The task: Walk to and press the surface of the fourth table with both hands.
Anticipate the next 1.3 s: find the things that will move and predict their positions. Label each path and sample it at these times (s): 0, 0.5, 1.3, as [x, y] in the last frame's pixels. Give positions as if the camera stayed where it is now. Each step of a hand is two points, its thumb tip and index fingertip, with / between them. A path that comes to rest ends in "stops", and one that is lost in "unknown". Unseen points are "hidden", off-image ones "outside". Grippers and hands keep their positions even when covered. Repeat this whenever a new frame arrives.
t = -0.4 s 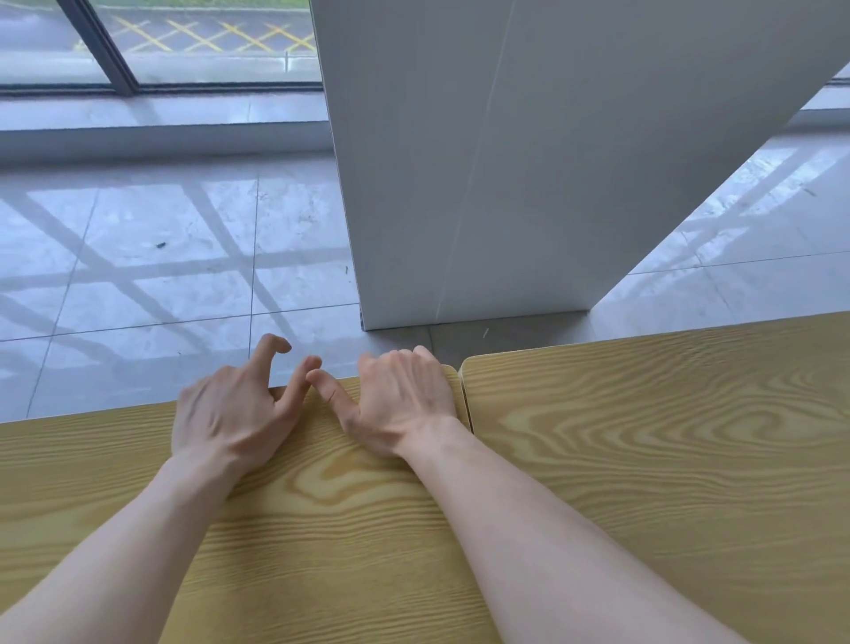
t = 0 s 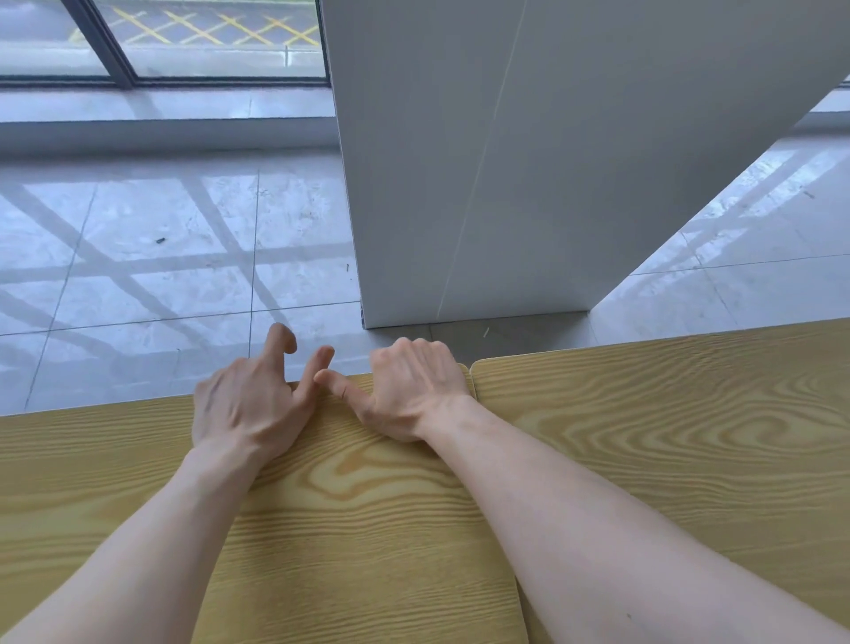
left hand: [324, 349]/[288, 354] [305, 347]/[282, 336] [323, 420]/[286, 352]
right hand: [321, 373]/[392, 396] [337, 356]/[380, 359] [354, 382]/[365, 320]

